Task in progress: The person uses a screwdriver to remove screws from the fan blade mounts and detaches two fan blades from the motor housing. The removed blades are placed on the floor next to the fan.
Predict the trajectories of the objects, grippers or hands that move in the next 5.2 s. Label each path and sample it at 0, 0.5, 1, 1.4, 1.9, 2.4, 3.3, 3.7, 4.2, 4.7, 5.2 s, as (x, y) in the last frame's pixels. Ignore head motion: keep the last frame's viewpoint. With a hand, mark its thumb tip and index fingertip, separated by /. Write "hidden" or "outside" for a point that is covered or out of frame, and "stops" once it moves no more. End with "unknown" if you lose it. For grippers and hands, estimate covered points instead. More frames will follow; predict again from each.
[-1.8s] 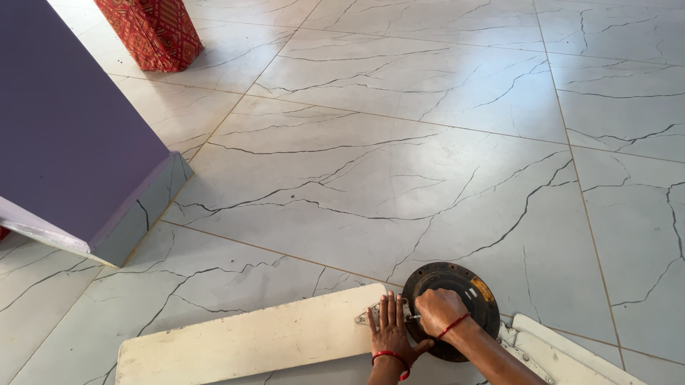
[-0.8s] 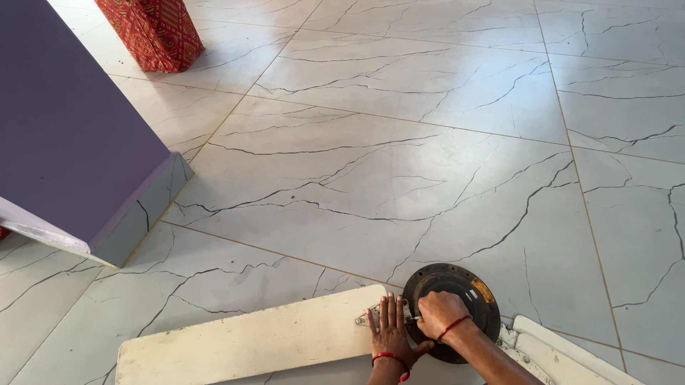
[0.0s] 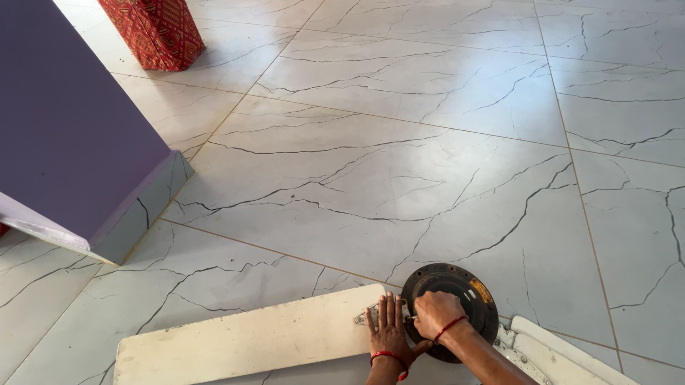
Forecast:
right hand: (420, 320)/(433, 319) (425, 311)/(427, 314) (427, 315)/(432, 316) (423, 320)/(433, 317) (428, 314)/(432, 317) (428, 313)/(431, 314) (427, 308)/(427, 310) (421, 309)/(420, 311) (424, 316)/(426, 315) (424, 311)/(422, 311) (428, 316)/(434, 316)

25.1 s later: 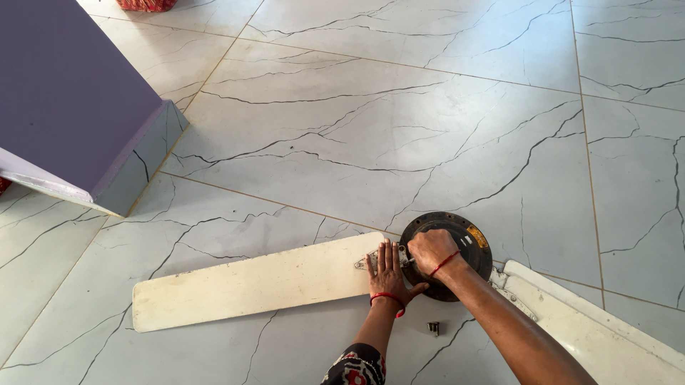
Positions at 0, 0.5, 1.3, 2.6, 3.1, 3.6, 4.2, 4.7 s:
right hand: (423, 251)/(427, 254) (423, 255)/(427, 256) (426, 259)/(432, 261) (425, 258)/(428, 260) (424, 254)/(428, 257) (425, 255)/(428, 258) (425, 257)/(428, 258) (428, 250)/(421, 242)

